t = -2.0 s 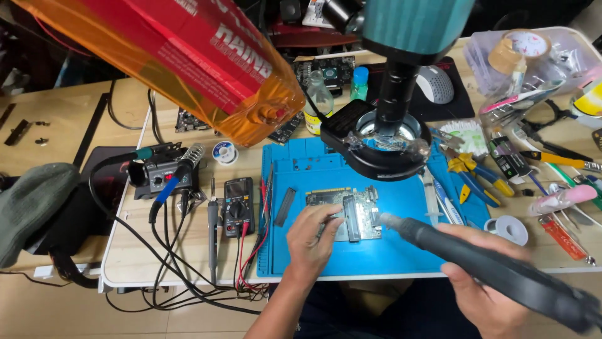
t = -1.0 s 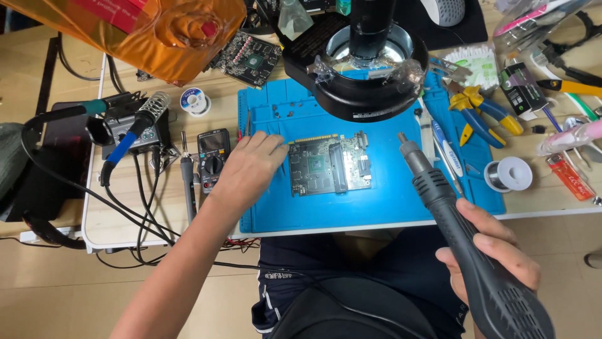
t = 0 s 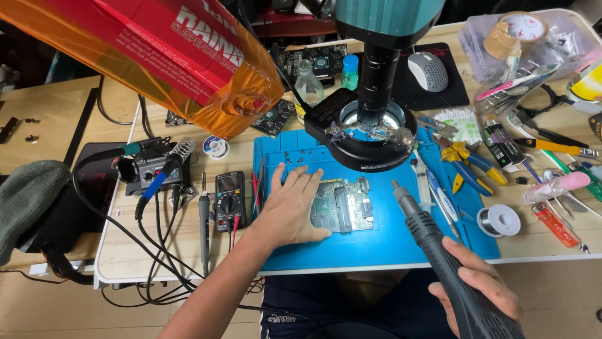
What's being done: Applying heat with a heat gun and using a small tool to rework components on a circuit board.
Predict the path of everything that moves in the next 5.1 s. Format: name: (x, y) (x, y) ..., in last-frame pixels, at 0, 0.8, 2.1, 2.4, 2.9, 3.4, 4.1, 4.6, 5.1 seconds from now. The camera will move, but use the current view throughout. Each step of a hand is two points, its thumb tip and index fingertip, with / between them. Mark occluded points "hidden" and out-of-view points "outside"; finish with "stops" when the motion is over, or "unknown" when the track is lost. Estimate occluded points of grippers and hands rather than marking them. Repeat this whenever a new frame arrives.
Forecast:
black hot air gun: (444, 268) (445, 270) (316, 285) (297, 302) (296, 298) (296, 293) (290, 286) (300, 281) (292, 277)
left hand: (330, 235)/(320, 170) (331, 233)/(316, 168) (319, 298)/(340, 309) (297, 306)/(317, 329) (294, 308)/(314, 331) (295, 306)/(316, 326) (289, 300)/(310, 320) (302, 290)/(320, 313) (291, 284)/(311, 310)
right hand: (429, 290)/(458, 269) (429, 293)/(458, 272) (364, 301)/(368, 280) (369, 232)/(381, 220) (364, 223)/(377, 222) (362, 223)/(376, 227) (371, 283)/(382, 292) (377, 269)/(381, 263) (387, 314)/(391, 308)

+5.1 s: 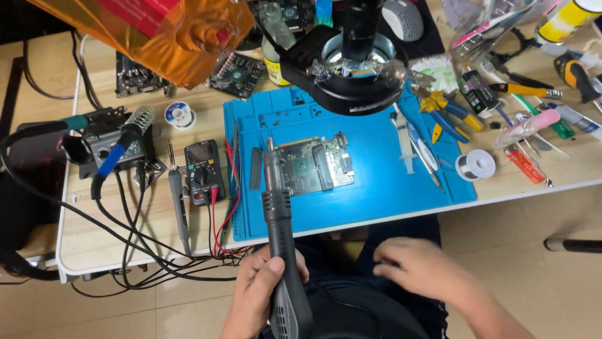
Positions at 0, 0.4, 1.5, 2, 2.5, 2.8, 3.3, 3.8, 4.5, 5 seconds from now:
black hot air gun: (282, 247) (285, 248) (295, 237) stops
clear flux syringe: (405, 145) (405, 145) (362, 207) (362, 207) (360, 209) (361, 208) (357, 211) stops
left hand: (282, 254)/(305, 276) (286, 253)/(306, 274) (294, 237)/(311, 258) (297, 239)/(316, 259) (298, 242)/(316, 258) (299, 243)/(317, 258) (298, 243)/(316, 257) (297, 243)/(315, 257) (297, 245)/(315, 259) (298, 248)/(316, 264)
right hand: (376, 269)/(378, 264) (410, 179)/(400, 151) (386, 237)/(370, 215) (382, 233)/(366, 216) (378, 235)/(365, 216) (380, 233)/(366, 215) (374, 236)/(360, 217) (370, 238)/(358, 217) stops

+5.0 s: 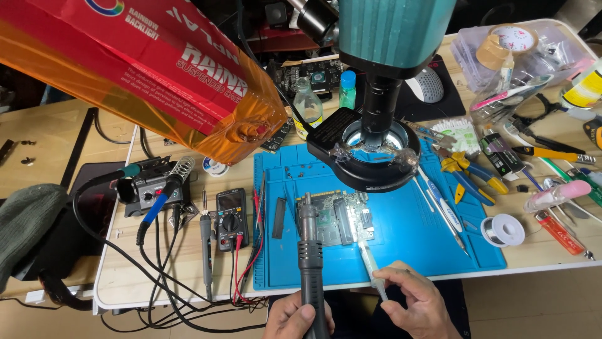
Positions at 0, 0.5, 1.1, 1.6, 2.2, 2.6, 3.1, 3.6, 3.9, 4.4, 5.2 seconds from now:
black hot air gun: (312, 292) (314, 297) (386, 312) (473, 312) (476, 276) (460, 262) (452, 257) (442, 252) (443, 248) (447, 245) (447, 237)
thin black tweezers: (290, 202) (290, 202) (290, 202) (290, 202) (284, 201) (269, 224) (273, 249) (289, 281) (307, 285) (314, 282) (317, 273)
clear flux syringe: (371, 266) (417, 228) (421, 211) stops
left hand: (313, 302)/(331, 319) (315, 306)/(333, 325) (394, 327)/(396, 333) (316, 238)/(312, 247) (287, 211)/(276, 224) (264, 236)/(263, 242) (262, 277)/(262, 280) (283, 288)/(285, 285) (309, 287)/(312, 286) (315, 284)/(318, 273) (320, 276)/(319, 265)
right hand: (386, 300)/(373, 275) (415, 265)/(411, 245) (411, 338)/(408, 317) (439, 297)/(477, 289) (444, 284)/(483, 261) (416, 265)/(443, 238) (412, 260)/(445, 235) (410, 264)/(440, 234) (408, 253)/(411, 227) (413, 252)/(417, 226) (414, 246)/(437, 217)

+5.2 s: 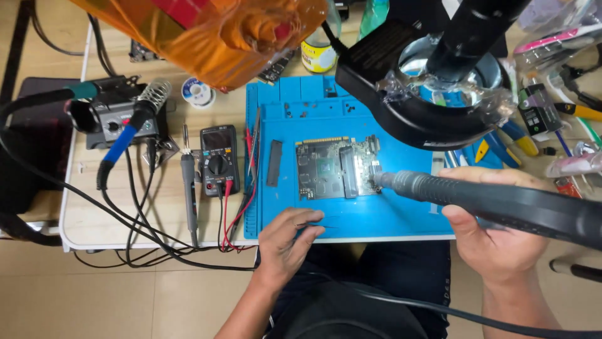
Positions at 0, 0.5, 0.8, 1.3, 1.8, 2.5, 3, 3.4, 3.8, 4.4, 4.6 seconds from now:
black hot air gun: (489, 202) (476, 203) (481, 203) (473, 202) (473, 200) (477, 198) (490, 198) (481, 200) (479, 201) (479, 204) (473, 203)
thin black tweezers: (318, 225) (320, 225) (320, 225) (317, 227) (318, 228) (320, 226) (329, 174) (344, 175) stops
left hand: (320, 228)/(320, 217) (323, 230)/(324, 221) (325, 230)/(322, 217) (322, 231)/(322, 214) (322, 231)/(322, 215) (327, 229)/(326, 216) (332, 181)/(330, 169) (352, 179)/(349, 165) (350, 180)/(347, 167) stops
right hand: (446, 209)/(478, 177) (433, 211)/(472, 181) (437, 214)/(467, 178) (435, 214)/(433, 182) (436, 209)/(438, 180) (440, 204)/(441, 175) (450, 209)/(488, 178) (436, 211)/(471, 179) (433, 211)/(467, 180) stops

